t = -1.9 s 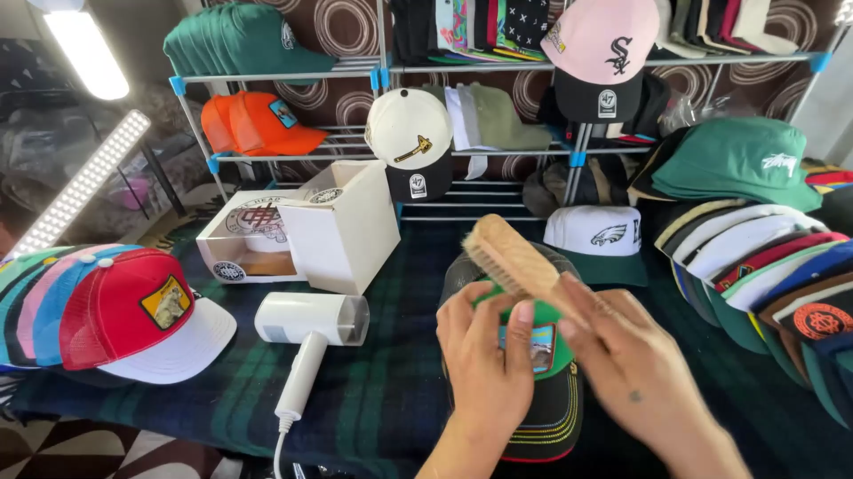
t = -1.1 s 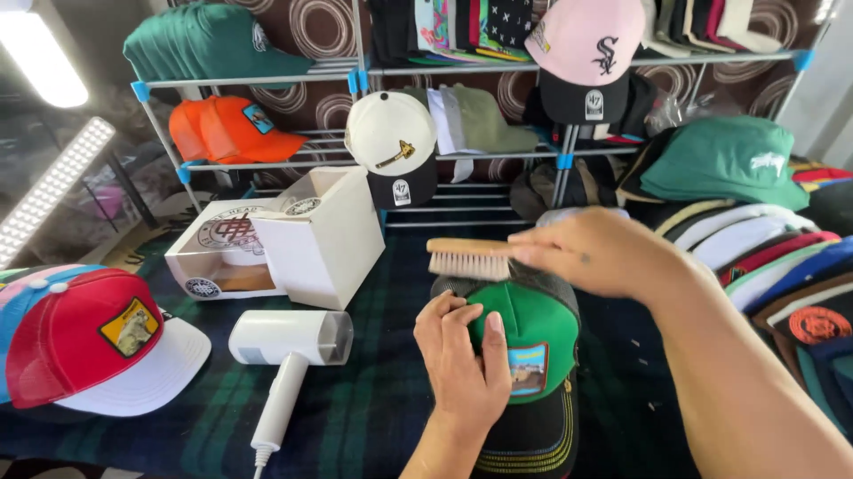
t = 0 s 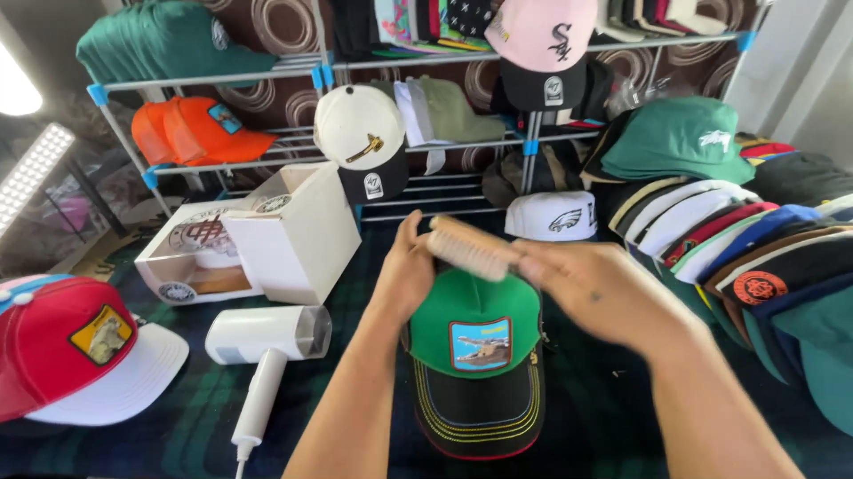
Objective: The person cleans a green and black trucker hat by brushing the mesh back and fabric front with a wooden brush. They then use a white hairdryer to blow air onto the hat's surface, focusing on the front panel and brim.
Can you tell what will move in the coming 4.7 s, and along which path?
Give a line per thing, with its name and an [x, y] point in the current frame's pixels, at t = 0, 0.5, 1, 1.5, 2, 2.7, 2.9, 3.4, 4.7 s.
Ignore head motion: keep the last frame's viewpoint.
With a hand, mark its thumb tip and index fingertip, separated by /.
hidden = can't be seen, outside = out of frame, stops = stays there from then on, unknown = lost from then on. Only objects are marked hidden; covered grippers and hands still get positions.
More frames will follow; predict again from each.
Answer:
wooden brush: [485, 253] [558, 272] [556, 281] [511, 223] [503, 293] [508, 404] [585, 348] [446, 443] [333, 343]
left hand: [425, 252]/[425, 224] [428, 244]/[439, 258] [432, 242]/[446, 231] [429, 248]/[442, 237] [435, 253]/[446, 243] [441, 258]/[437, 247] [442, 260]/[438, 250] [429, 268]/[427, 255] [343, 378]/[346, 400]
right hand: [530, 262]/[512, 251] [575, 319]/[560, 310] [570, 326]/[551, 331] [543, 261]/[531, 257] [544, 356]/[540, 324] [544, 461]/[547, 445] [616, 403]/[617, 408] outside [538, 430]/[547, 409]

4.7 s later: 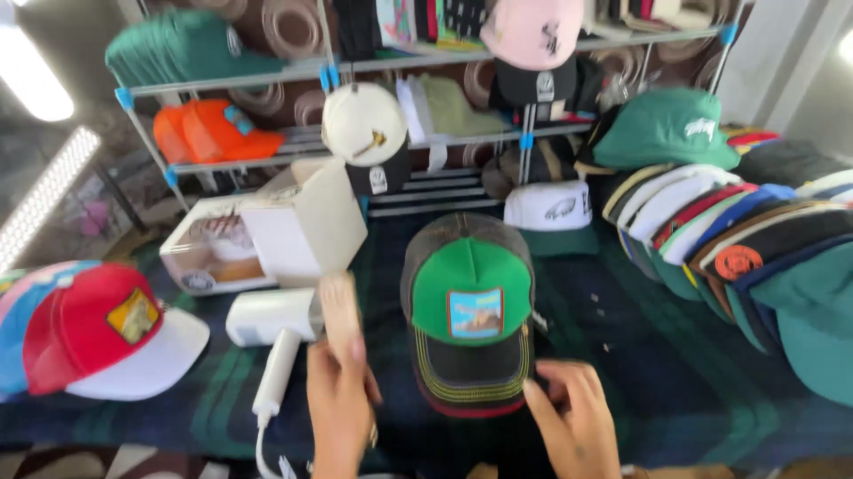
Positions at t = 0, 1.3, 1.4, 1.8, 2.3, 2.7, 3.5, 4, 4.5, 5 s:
green and black trucker hat: [471, 314] [472, 307] [474, 307] [460, 216] [453, 216] [496, 211] [478, 324] [478, 326] [469, 322] [406, 324]
wooden brush: [343, 329] [632, 330] stops
black and white patterned hat insert: hidden hidden hidden hidden hidden hidden [464, 307] [466, 325] [475, 329] [567, 230]
left hand: [354, 339]/[357, 362] [411, 289]/[414, 280] [412, 287]/[416, 279] [416, 196]/[410, 197] [409, 211]/[403, 220] [432, 226]/[436, 227] [420, 331]/[416, 316] [415, 334]/[412, 325] [407, 341]/[408, 330] [347, 358]/[339, 343]
right hand: [528, 386]/[536, 370] [534, 269]/[503, 264] [535, 268]/[490, 272] [511, 175]/[481, 187] [492, 192]/[497, 213] [507, 205]/[493, 191] [465, 337]/[472, 302] [450, 329]/[464, 312] [481, 327]/[485, 318] [609, 251]/[600, 230]

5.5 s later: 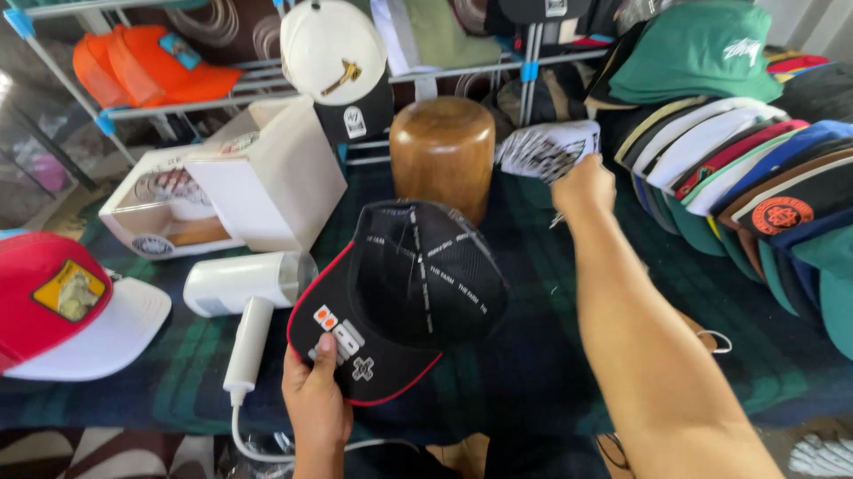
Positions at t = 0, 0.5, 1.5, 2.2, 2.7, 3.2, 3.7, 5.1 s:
green and black trucker hat: [397, 298] [412, 301] [505, 286] [515, 287] [523, 287] [514, 295] [523, 285] [520, 284]
wooden brush: [701, 335] [701, 335] [441, 328] [443, 315] [434, 338] [470, 244] [429, 332] [425, 338]
black and white patterned hat insert: [544, 156] [486, 208] stops
left hand: [327, 334]/[315, 314] [336, 332]/[326, 309] [435, 352]/[406, 296] [449, 345]/[427, 311] [447, 344]/[433, 312] [447, 345]/[434, 305] [448, 344]/[433, 308] [449, 338]/[437, 308]
right hand: [571, 184]/[595, 163] [545, 177]/[544, 162] [493, 347]/[488, 302] [492, 322]/[497, 329] [484, 326]/[509, 337] [502, 262]/[507, 278] [472, 320]/[489, 327] [475, 326]/[489, 329]

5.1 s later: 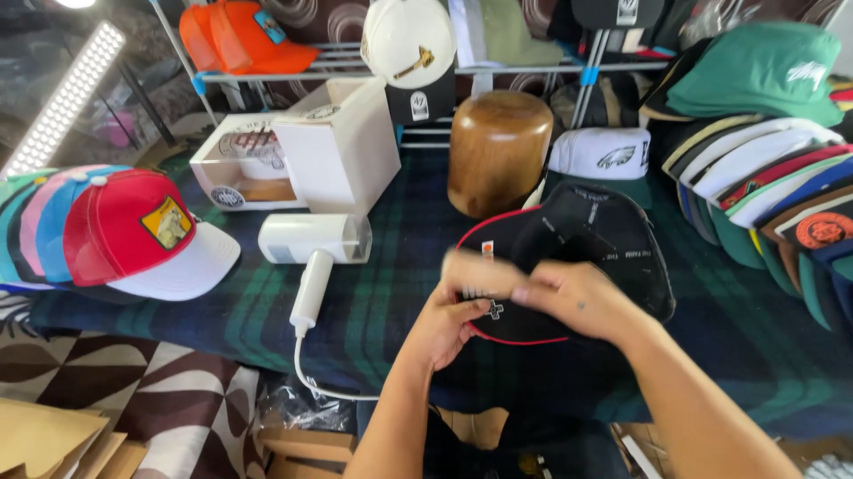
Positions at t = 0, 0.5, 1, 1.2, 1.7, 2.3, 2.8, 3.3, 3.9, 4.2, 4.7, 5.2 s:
green and black trucker hat: [562, 262] [558, 271] [563, 262] [561, 271] [567, 262] [564, 262] [553, 270] [551, 271] [554, 272] [529, 261] [519, 279] [540, 295]
wooden brush: [490, 278] [548, 195] [480, 295] [536, 210] [487, 286] [502, 259] [543, 213] [534, 257] [528, 275] [565, 308] [496, 309] [569, 295]
left hand: [491, 303]/[482, 276] [489, 304]/[482, 274] [495, 302]/[488, 283] [493, 305]/[486, 280] [489, 303]/[485, 289] [491, 302]/[482, 277] [492, 303]/[483, 275] [466, 276]/[475, 268] [464, 280]/[474, 273] [468, 313]/[469, 301] [479, 342]/[471, 336] [486, 344]/[478, 325]
right hand: [520, 292]/[531, 297] [561, 226]/[567, 249] [508, 303]/[521, 304] [551, 241]/[558, 256] [512, 298]/[528, 298] [524, 282]/[534, 285] [561, 244]/[569, 259] [561, 285]/[570, 298] [557, 298]/[575, 317] [594, 338]/[599, 343] [525, 348]/[515, 314] [605, 325]/[573, 289]

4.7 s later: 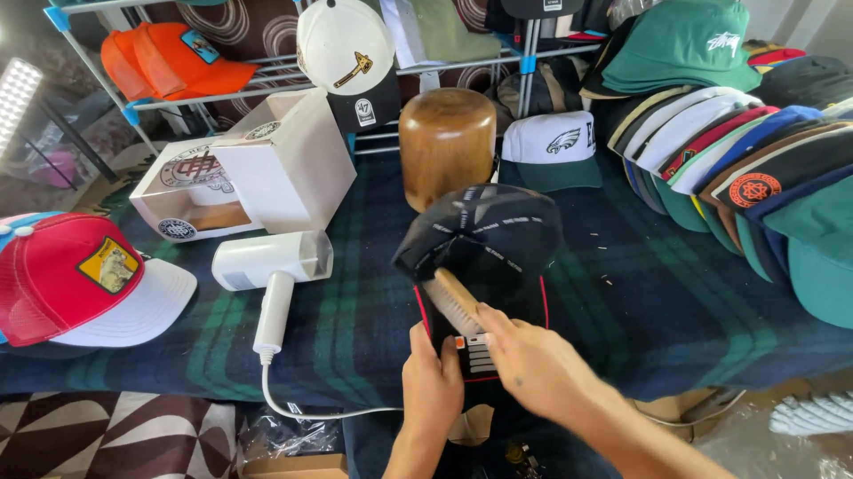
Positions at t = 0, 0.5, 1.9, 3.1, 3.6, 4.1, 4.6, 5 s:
green and black trucker hat: [480, 273] [502, 286] [490, 282] [494, 292] [491, 283] [472, 280] [479, 292] [487, 299]
wooden brush: [460, 306] [530, 282] [463, 300] [514, 262] [465, 294] [466, 289] [480, 295] [517, 280]
black card with white script logo: [498, 229] [498, 229] hidden hidden [379, 310] [379, 353] [383, 341] hidden
left hand: [448, 340]/[441, 336] [456, 341]/[446, 324] [458, 353]/[440, 331] [432, 277]/[436, 267] [401, 316]/[379, 312] [441, 329]/[416, 301] [450, 338]/[424, 313] [429, 314]/[419, 290]
right hand: [492, 340]/[480, 308] [566, 306]/[534, 275] [486, 326]/[474, 305] [533, 286]/[528, 273] [492, 321]/[483, 298] [496, 321]/[479, 300] [515, 328]/[513, 322] [551, 300]/[552, 297]

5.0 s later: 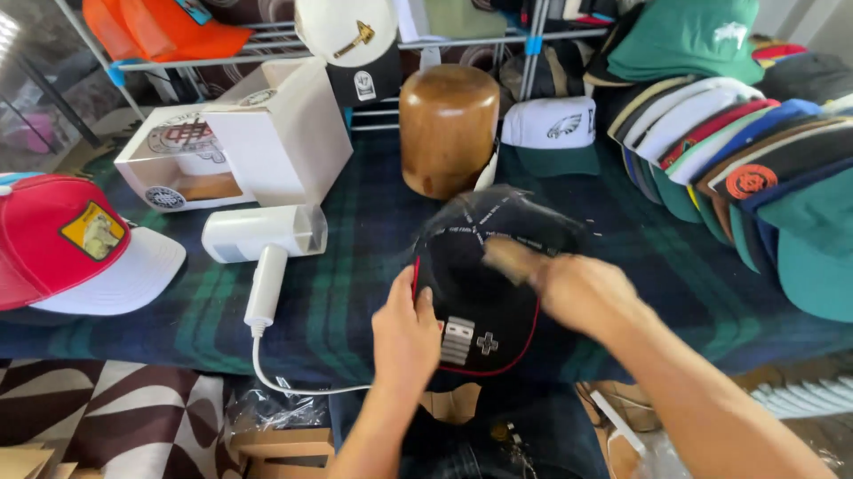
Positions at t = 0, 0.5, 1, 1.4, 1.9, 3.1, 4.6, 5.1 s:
green and black trucker hat: [486, 279] [454, 249] [481, 249] [477, 264] [480, 271] [470, 266] [491, 225] [486, 229]
wooden brush: [517, 262] [536, 267] [493, 265] [495, 286] [545, 268] [513, 270] [477, 277] [489, 240]
left hand: [429, 293]/[418, 268] [404, 196]/[400, 181] [440, 300]/[440, 303] [423, 314]/[426, 307] [417, 311]/[417, 310] [420, 317]/[418, 311] [444, 217]/[445, 210] [438, 221]/[441, 210]
right hand: [550, 283]/[550, 281] [563, 287]/[553, 271] [522, 302]/[508, 275] [524, 321]/[511, 302] [571, 303]/[565, 270] [546, 303]/[540, 296] [504, 293]/[502, 292] [517, 263]/[512, 252]

